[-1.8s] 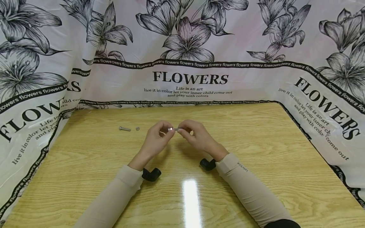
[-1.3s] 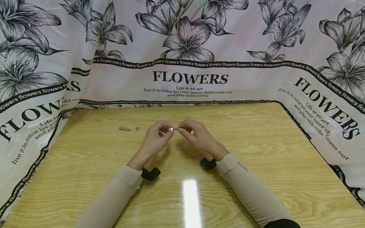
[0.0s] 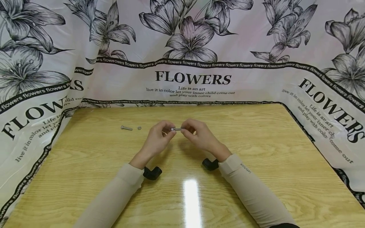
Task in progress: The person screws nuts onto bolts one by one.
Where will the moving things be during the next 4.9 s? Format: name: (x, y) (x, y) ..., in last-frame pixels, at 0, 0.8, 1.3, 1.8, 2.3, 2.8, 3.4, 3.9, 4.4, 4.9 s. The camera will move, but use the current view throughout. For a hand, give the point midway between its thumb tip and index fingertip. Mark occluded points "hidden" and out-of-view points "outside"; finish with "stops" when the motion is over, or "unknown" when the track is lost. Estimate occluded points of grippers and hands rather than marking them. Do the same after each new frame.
silver bolt: (177, 129) (180, 126) (181, 120) (183, 119) (182, 119) (181, 121) (182, 124) stops
silver hex nut: (174, 129) (177, 126) (178, 120) (180, 119) (179, 119) (179, 121) (179, 124) stops
left hand: (178, 129) (181, 126) (182, 122) (183, 120) (183, 120) (182, 121) (182, 124) stops
right hand: (184, 130) (186, 126) (188, 121) (189, 119) (189, 119) (188, 121) (189, 124) stops

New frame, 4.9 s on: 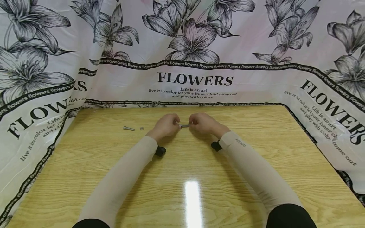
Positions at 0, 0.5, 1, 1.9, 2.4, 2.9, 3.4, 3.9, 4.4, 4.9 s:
left hand: (182, 125) (179, 126) (177, 128) (169, 131) (160, 130) (152, 129) (142, 127) (137, 127) (132, 127) (130, 127)
right hand: (192, 125) (194, 126) (192, 127) (181, 129) (172, 128) (164, 129) (157, 129) (152, 128) (147, 129) (146, 128)

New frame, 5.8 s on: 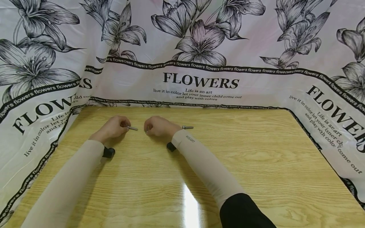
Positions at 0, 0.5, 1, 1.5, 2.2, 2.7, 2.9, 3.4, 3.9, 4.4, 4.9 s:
silver bolt: (132, 128) (133, 128) (135, 128) (141, 130) (148, 131) (158, 133) (161, 134) (171, 134) (177, 132) (180, 130) (179, 128)
silver hex nut: (146, 129) (146, 130) (144, 129) (147, 129) (159, 130) (171, 130) (176, 132) (183, 132) (185, 131) stops
left hand: (133, 127) (133, 127) (136, 128) (141, 129) (148, 130) (158, 132) (161, 133) (170, 133) (176, 131) (178, 129) (178, 128)
right hand: (149, 132) (149, 131) (147, 129) (151, 129) (162, 129) (173, 131) (178, 132) (185, 132) (188, 132) stops

